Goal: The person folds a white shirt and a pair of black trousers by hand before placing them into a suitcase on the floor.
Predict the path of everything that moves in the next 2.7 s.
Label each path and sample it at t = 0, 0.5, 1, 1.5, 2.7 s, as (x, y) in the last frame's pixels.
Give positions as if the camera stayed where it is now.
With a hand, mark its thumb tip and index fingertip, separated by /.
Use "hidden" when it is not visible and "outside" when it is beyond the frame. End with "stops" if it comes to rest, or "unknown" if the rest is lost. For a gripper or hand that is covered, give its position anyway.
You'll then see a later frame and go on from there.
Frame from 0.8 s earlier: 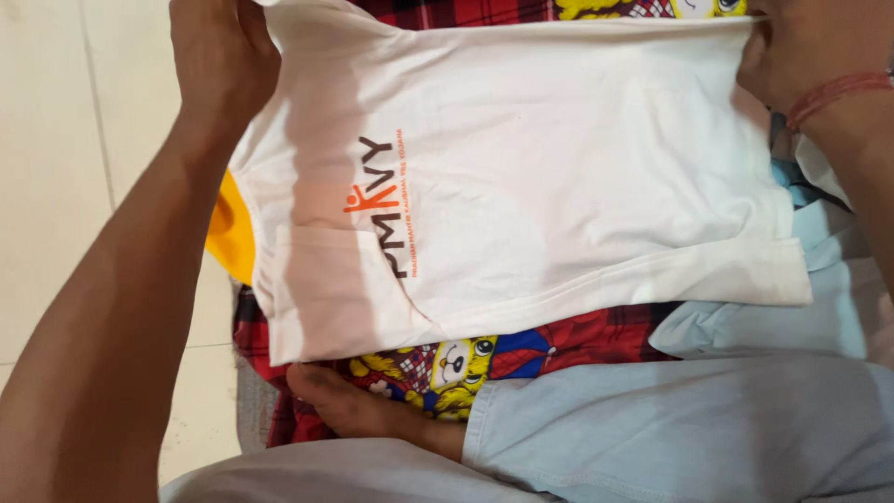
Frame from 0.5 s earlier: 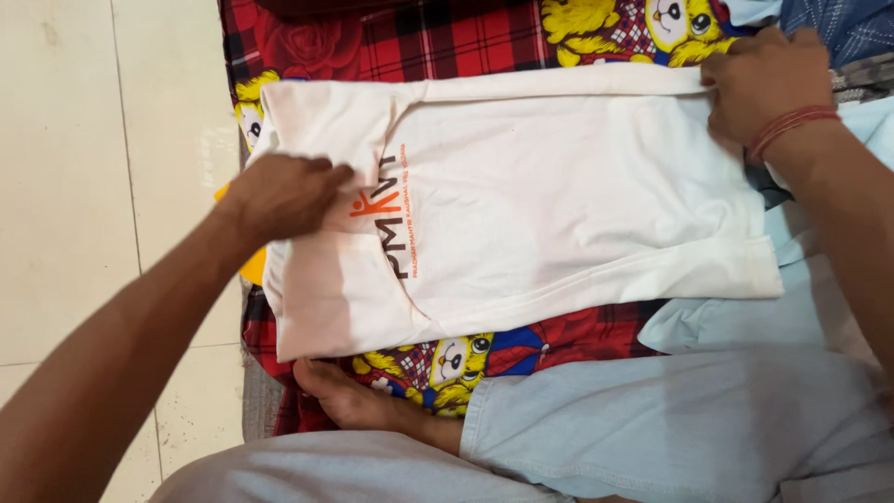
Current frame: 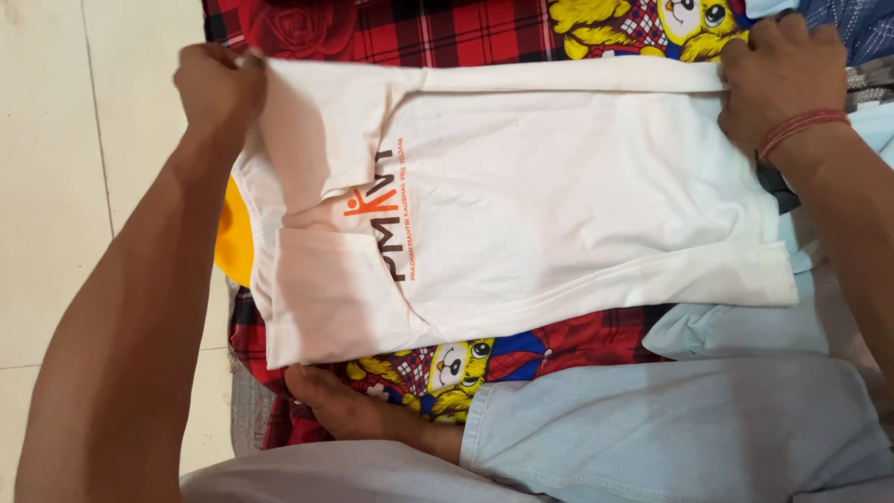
white T-shirt with yellow collar: (514, 196) (527, 200) (521, 206) (508, 226) (513, 220)
left hand: (257, 54)/(232, 72) (310, 132)/(272, 115) (293, 175)/(305, 158) (282, 139)/(248, 124) (336, 236)/(320, 193)
right hand: (735, 94)/(743, 69) (757, 100)/(757, 90) (760, 108)/(754, 101) (753, 101)/(743, 84) (726, 162)/(752, 146)

